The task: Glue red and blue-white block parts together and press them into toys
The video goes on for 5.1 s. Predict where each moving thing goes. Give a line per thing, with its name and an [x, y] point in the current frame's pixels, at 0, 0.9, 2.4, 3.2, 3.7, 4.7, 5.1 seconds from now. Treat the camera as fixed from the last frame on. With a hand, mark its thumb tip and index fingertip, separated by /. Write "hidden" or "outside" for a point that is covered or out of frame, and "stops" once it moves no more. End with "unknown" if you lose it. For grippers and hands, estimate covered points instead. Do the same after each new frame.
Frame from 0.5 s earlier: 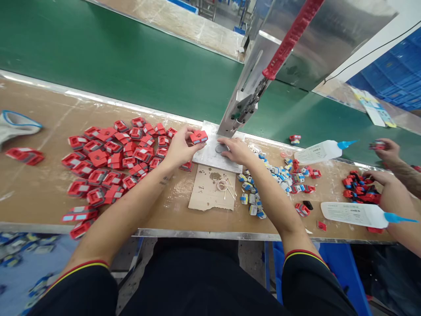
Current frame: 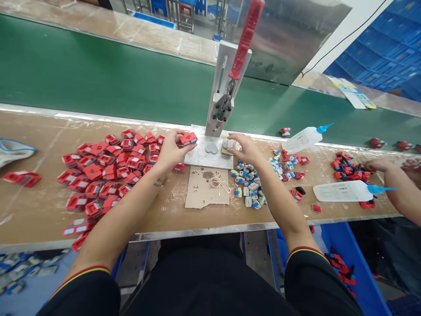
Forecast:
red toy block part: [188, 139] [179, 139] [199, 133] [213, 134] [213, 133] [211, 134] [210, 136]
grey and beige support block: [228, 147] [222, 140] [210, 148] stops
red press lever handle: [246, 39] [246, 39] [246, 39] [246, 39] [242, 40] [218, 138] [217, 135]
left hand: [195, 146]/[187, 137] [190, 147]/[183, 136] [206, 142]/[200, 132] [214, 143]/[212, 132] [212, 142]/[212, 130] [212, 143]/[215, 133] [184, 142]/[187, 127]
right hand: [224, 150]/[222, 140] [220, 151]/[222, 127] [210, 148]/[209, 139] [217, 144]/[221, 122] [269, 2]/outside [205, 146]/[210, 144] [235, 160]/[234, 154]

